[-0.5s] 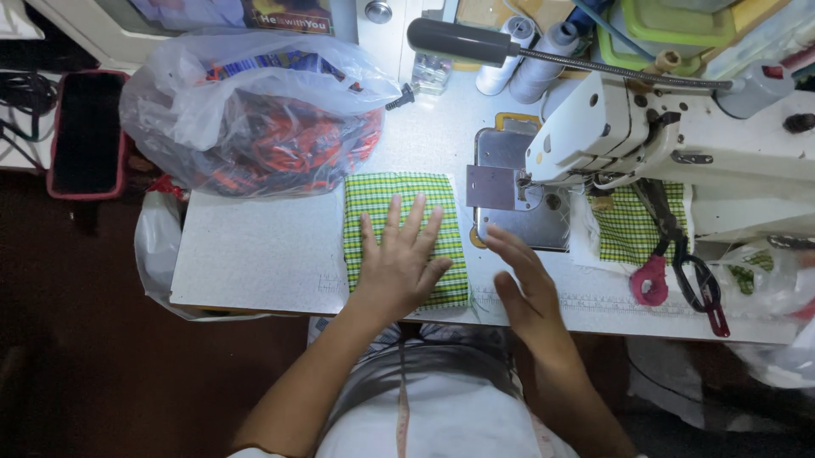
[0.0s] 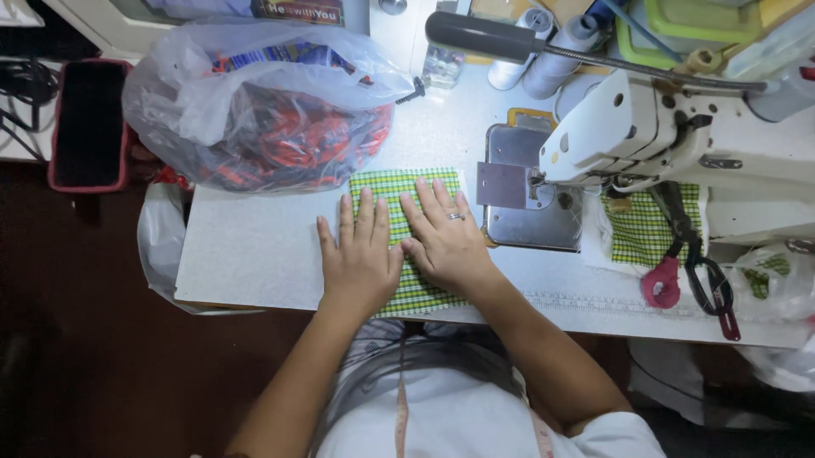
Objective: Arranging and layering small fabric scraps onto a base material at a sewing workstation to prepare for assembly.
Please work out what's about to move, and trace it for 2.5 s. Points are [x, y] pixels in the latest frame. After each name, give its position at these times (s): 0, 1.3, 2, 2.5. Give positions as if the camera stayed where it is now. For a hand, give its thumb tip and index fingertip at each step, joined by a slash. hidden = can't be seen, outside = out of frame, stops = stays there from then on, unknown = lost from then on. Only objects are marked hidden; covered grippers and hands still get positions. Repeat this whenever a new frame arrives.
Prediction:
green checkered fabric square: [409, 240] [417, 261] [507, 286] [539, 275]
left hand: [396, 245]/[384, 202] [397, 253]/[390, 210] [504, 279]/[510, 235] [537, 270]/[554, 229]
right hand: [402, 241]/[401, 197] [401, 242]/[405, 202] [507, 268]/[526, 234] [542, 261]/[569, 232]

